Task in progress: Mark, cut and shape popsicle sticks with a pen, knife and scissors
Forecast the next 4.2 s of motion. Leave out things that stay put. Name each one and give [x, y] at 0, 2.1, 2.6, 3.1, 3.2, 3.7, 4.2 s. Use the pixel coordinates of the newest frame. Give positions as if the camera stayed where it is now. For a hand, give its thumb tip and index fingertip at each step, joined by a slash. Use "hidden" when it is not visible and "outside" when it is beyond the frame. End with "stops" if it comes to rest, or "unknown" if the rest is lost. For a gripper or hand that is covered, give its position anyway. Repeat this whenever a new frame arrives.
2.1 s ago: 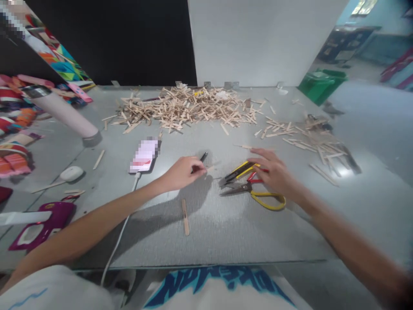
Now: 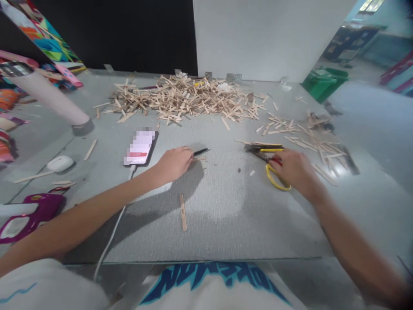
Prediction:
scissors with red and yellow handles: [268, 160] [282, 153] stops
left hand: [189, 158]/[190, 164] [255, 155]/[254, 146] unknown
right hand: [271, 160]/[273, 164] [284, 158]/[283, 161] stops

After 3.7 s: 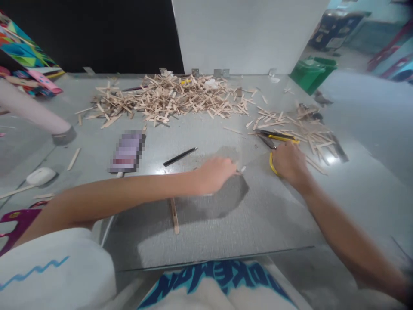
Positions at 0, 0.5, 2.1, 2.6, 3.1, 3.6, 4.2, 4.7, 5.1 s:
wooden popsicle stick: hidden hidden hidden [218, 141] [175, 165] [191, 176] [182, 190] [232, 142] [230, 118]
right hand: [275, 152]/[276, 154] [273, 152]/[275, 154] [272, 152]/[275, 155] [271, 149]/[281, 136] [270, 150]/[276, 142] [270, 150]/[275, 143] stops

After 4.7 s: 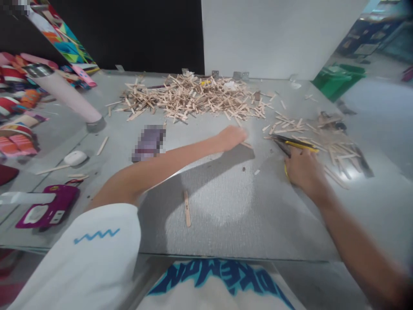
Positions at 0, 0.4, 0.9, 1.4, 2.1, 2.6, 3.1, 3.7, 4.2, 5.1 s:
black pen: [195, 154] [195, 154] [195, 154] [195, 154] [195, 154] [195, 154] [195, 154] [196, 157] [223, 165] [245, 165]
wooden popsicle stick: [246, 145] [247, 121] hidden hidden hidden hidden hidden hidden hidden hidden
wooden popsicle stick: hidden hidden [225, 164] [216, 123] [226, 170] [235, 124] hidden hidden hidden hidden
left hand: [238, 139]/[239, 145] [238, 123]/[239, 127] [215, 164]/[216, 169] [220, 126]/[218, 118] [211, 165]/[215, 172] [235, 125]/[234, 124] unknown
right hand: [287, 156]/[290, 151] [286, 157]/[289, 150] [285, 157]/[289, 151] [285, 157]/[288, 153] [284, 158]/[288, 156] [284, 159]/[286, 156] [284, 159]/[285, 156] [272, 155]/[273, 160] [250, 173]/[236, 158] [222, 176]/[236, 181]

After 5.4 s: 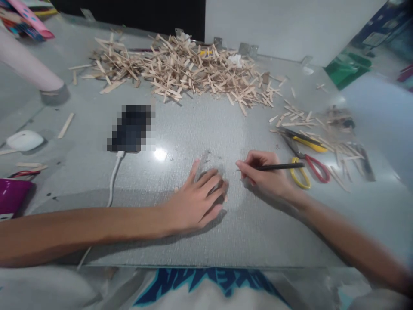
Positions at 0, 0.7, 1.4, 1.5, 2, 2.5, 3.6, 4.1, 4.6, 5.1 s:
black pen: [274, 167] [269, 168] [267, 167] [267, 167] [263, 171] [254, 170] stops
left hand: [222, 205]/[229, 186] [198, 173]/[202, 151] [204, 173]/[213, 170] [212, 180]/[219, 183] [218, 194]/[226, 191] [217, 193]/[225, 189] [215, 195]/[223, 192] stops
right hand: [232, 164]/[245, 174] [236, 160]/[244, 174] [233, 162]/[242, 175] [232, 163]/[241, 175] [228, 168]/[239, 176] [222, 168]/[234, 179] stops

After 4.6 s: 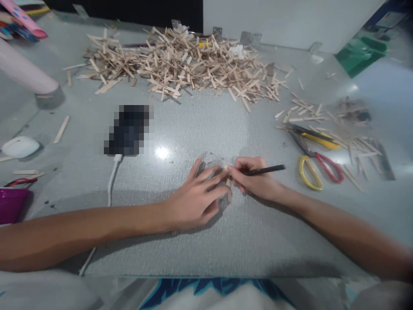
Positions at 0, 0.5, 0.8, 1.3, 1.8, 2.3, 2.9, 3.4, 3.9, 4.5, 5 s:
black pen: [259, 171] [259, 171] [259, 172] [260, 172] [260, 172] [260, 172] [272, 162] [263, 172] stops
left hand: [218, 199]/[228, 194] [217, 199]/[226, 194] [217, 199]/[226, 195] [217, 200]/[226, 195] [217, 200]/[226, 194] [217, 200]/[225, 194] [206, 184]/[221, 178] [218, 196]/[226, 194] stops
right hand: [223, 170]/[238, 181] [222, 170]/[240, 183] [223, 170]/[241, 182] [223, 172]/[241, 183] [223, 172]/[241, 183] [223, 172]/[241, 183] [233, 155]/[247, 172] [223, 170]/[241, 182] stops

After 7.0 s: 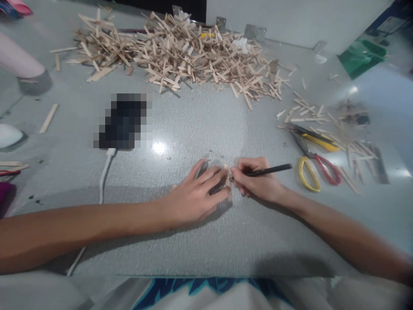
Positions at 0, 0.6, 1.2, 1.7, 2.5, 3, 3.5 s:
wooden popsicle stick: [228, 183] [228, 182] [228, 183] [229, 183] [229, 184] [219, 188] [221, 186]
left hand: [214, 197]/[226, 192] [214, 198]/[225, 193] [214, 199]/[226, 193] [213, 199]/[225, 193] [214, 200]/[226, 194] [207, 188]/[220, 189] [217, 193]/[222, 193]

